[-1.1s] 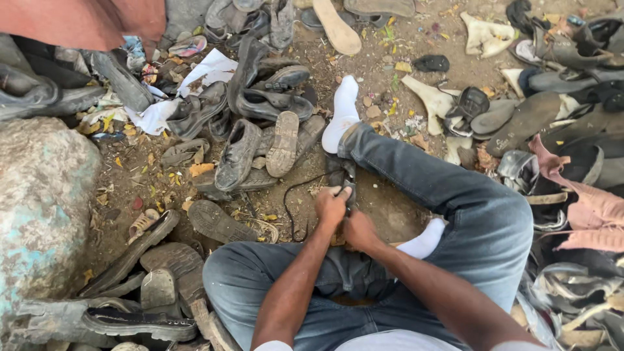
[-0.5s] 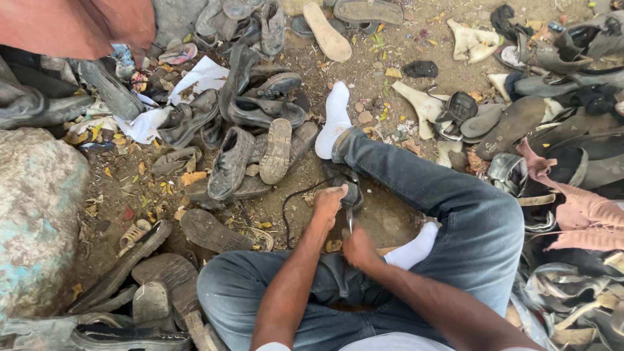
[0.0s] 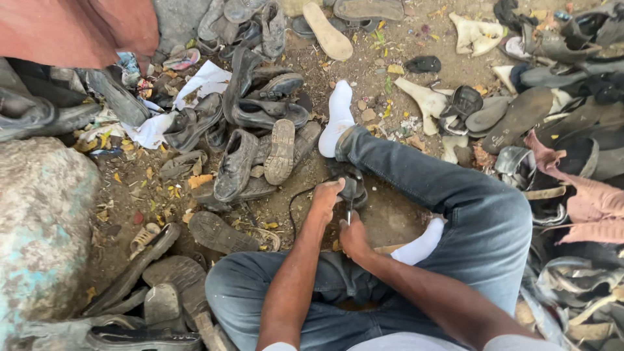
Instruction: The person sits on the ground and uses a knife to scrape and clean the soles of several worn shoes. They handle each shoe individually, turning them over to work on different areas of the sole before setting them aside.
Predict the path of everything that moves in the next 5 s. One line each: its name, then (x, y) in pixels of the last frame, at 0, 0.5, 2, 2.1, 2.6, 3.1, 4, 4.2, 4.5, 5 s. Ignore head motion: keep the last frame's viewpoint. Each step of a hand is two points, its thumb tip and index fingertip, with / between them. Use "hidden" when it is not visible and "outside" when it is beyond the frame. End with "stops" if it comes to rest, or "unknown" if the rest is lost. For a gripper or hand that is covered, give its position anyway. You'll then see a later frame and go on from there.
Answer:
worn black shoe: (349, 187) (349, 187) (314, 194) (313, 194) (313, 193) (313, 193) (313, 193) (317, 190) (323, 194) (318, 190)
metal knife: (349, 217) (351, 220) (348, 192) (347, 191) (345, 197) (339, 205) (340, 229) (341, 215) (349, 209) (345, 201)
left hand: (348, 174)/(352, 177) (341, 194)/(349, 184) (333, 171)/(327, 168) (332, 170)/(325, 168) (326, 168)/(320, 169) (322, 167)/(317, 169) (308, 163)/(309, 165) (310, 159)/(306, 161) (331, 169)/(314, 164) (321, 164)/(313, 164)
right hand: (339, 216)/(342, 207) (344, 220)/(345, 214) (345, 198)/(346, 193) (341, 193)/(343, 188) (345, 203)/(343, 198) (340, 214)/(342, 210) (340, 237)/(339, 234) (341, 222)/(341, 218) (349, 213)/(349, 206) (339, 204)/(342, 202)

